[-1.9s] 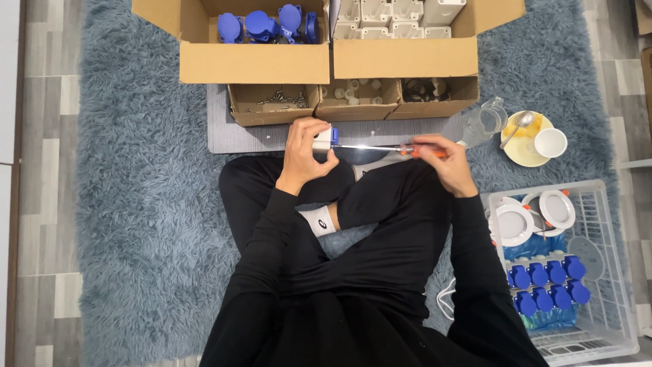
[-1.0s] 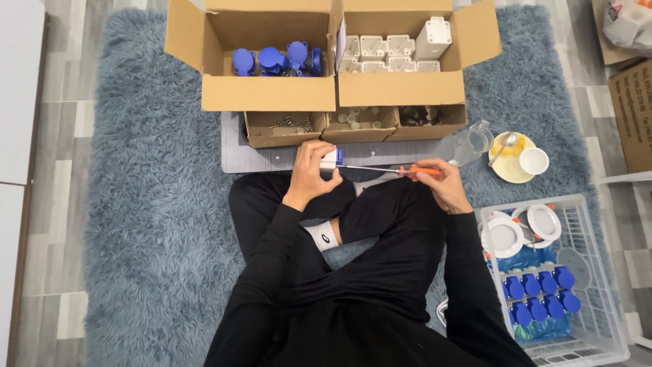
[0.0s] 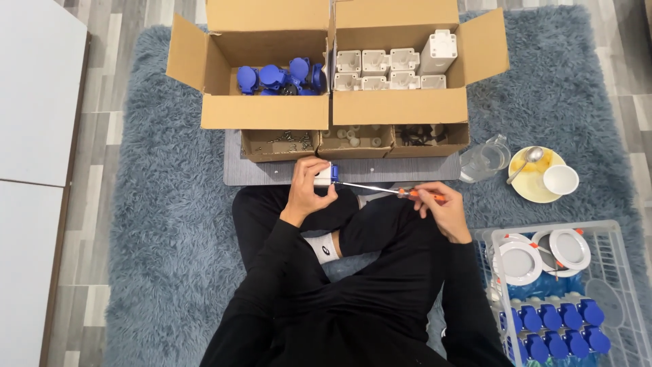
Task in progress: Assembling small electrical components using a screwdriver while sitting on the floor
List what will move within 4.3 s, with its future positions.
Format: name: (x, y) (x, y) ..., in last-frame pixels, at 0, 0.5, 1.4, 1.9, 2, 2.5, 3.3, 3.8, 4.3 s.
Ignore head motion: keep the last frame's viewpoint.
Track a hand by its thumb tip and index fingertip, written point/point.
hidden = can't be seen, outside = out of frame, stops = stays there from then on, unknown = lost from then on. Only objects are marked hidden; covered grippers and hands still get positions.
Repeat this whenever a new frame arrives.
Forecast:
orange-handled screwdriver: (392, 192) (396, 190) (397, 180) (396, 176) (396, 179) (396, 186) (392, 189) stops
left hand: (333, 184)/(329, 164) (332, 181)/(326, 164) (279, 144)/(274, 146) (327, 188)/(328, 159) (327, 188)/(326, 160) (327, 188)/(331, 179) (333, 188)/(330, 184) stops
right hand: (421, 191)/(417, 186) (422, 197)/(424, 190) (429, 193)/(430, 186) (434, 188)/(431, 178) (436, 187)/(433, 177) (434, 187)/(430, 181) (429, 188)/(425, 182) (428, 187)/(424, 183) (424, 186)/(417, 184)

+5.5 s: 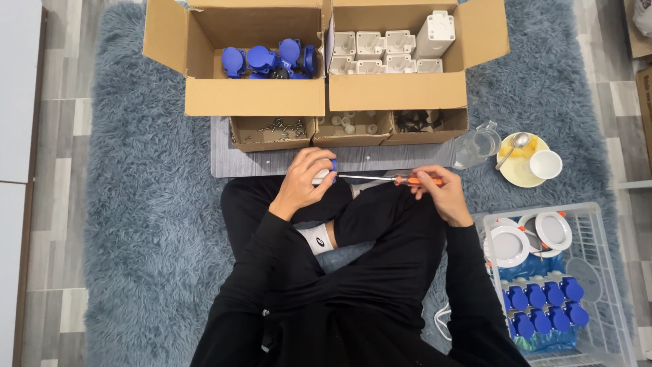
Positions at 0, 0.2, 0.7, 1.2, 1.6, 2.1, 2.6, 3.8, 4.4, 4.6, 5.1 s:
left hand: (336, 172)/(332, 169) (336, 172)/(332, 169) (336, 172)/(333, 170) (335, 175)/(333, 169) (334, 173)/(333, 168) (333, 176)/(333, 168) (333, 178)/(334, 169) (335, 176)/(334, 169) (327, 161)/(330, 160) (297, 137)/(299, 134) (332, 176)/(329, 156)
right hand: (420, 172)/(415, 169) (416, 181)/(415, 169) (417, 182)/(416, 172) (416, 182)/(416, 172) (420, 179)/(414, 181) (423, 178)/(414, 178) (422, 176)/(412, 173) (423, 183)/(419, 177) (434, 181)/(426, 175) (434, 180)/(426, 174) (434, 179)/(429, 168)

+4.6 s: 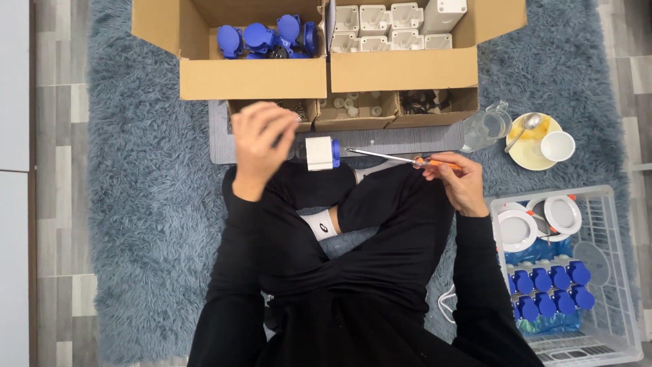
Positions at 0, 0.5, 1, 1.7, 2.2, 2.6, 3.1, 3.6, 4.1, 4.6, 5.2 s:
left hand: (295, 120)/(297, 117) (333, 161)/(330, 140) (337, 164)/(333, 131) (340, 165)/(338, 154) (340, 162)/(338, 153) (339, 163)/(341, 154) (339, 164)/(343, 154) (339, 164)/(343, 155) (337, 163)/(344, 153) stops

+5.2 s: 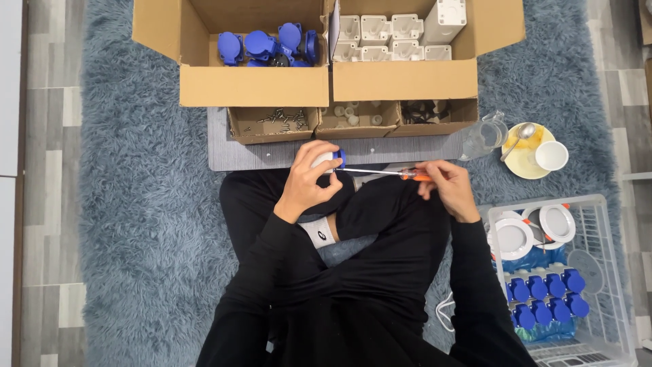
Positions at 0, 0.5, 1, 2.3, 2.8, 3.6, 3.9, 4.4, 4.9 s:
orange-handled screwdriver: (395, 173) (396, 174) (396, 172) (399, 172) (402, 172) (409, 166) (410, 164) (404, 161) (404, 165)
left hand: (333, 171)/(343, 161) (334, 170)/(343, 161) (334, 170)/(345, 160) (337, 169)/(343, 161) (340, 166)/(340, 157) (306, 134)/(308, 132) (306, 136)/(305, 132) (340, 171)/(334, 141) (336, 171)/(338, 151)
right hand: (429, 163)/(417, 165) (429, 163)/(420, 164) (430, 165)/(420, 162) (431, 170)/(425, 166) (435, 171)/(429, 168) (445, 169)/(436, 164) (445, 169)/(438, 162) stops

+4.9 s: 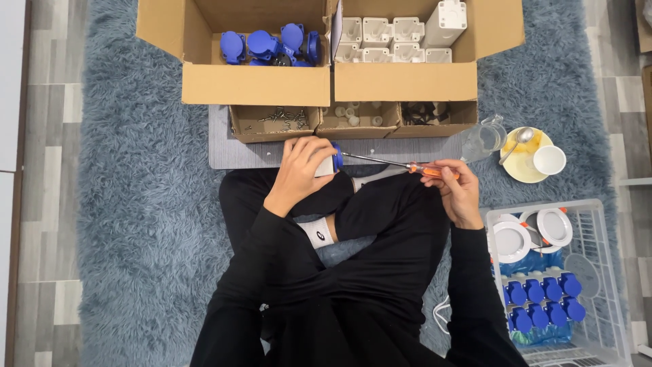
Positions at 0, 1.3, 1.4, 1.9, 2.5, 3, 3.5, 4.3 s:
left hand: (335, 170)/(338, 150) (339, 169)/(343, 163) stops
right hand: (448, 167)/(438, 161) (441, 174)/(435, 168) (442, 173)/(436, 167) (441, 170)/(431, 165) (421, 181)/(420, 173) (419, 176)/(421, 166) stops

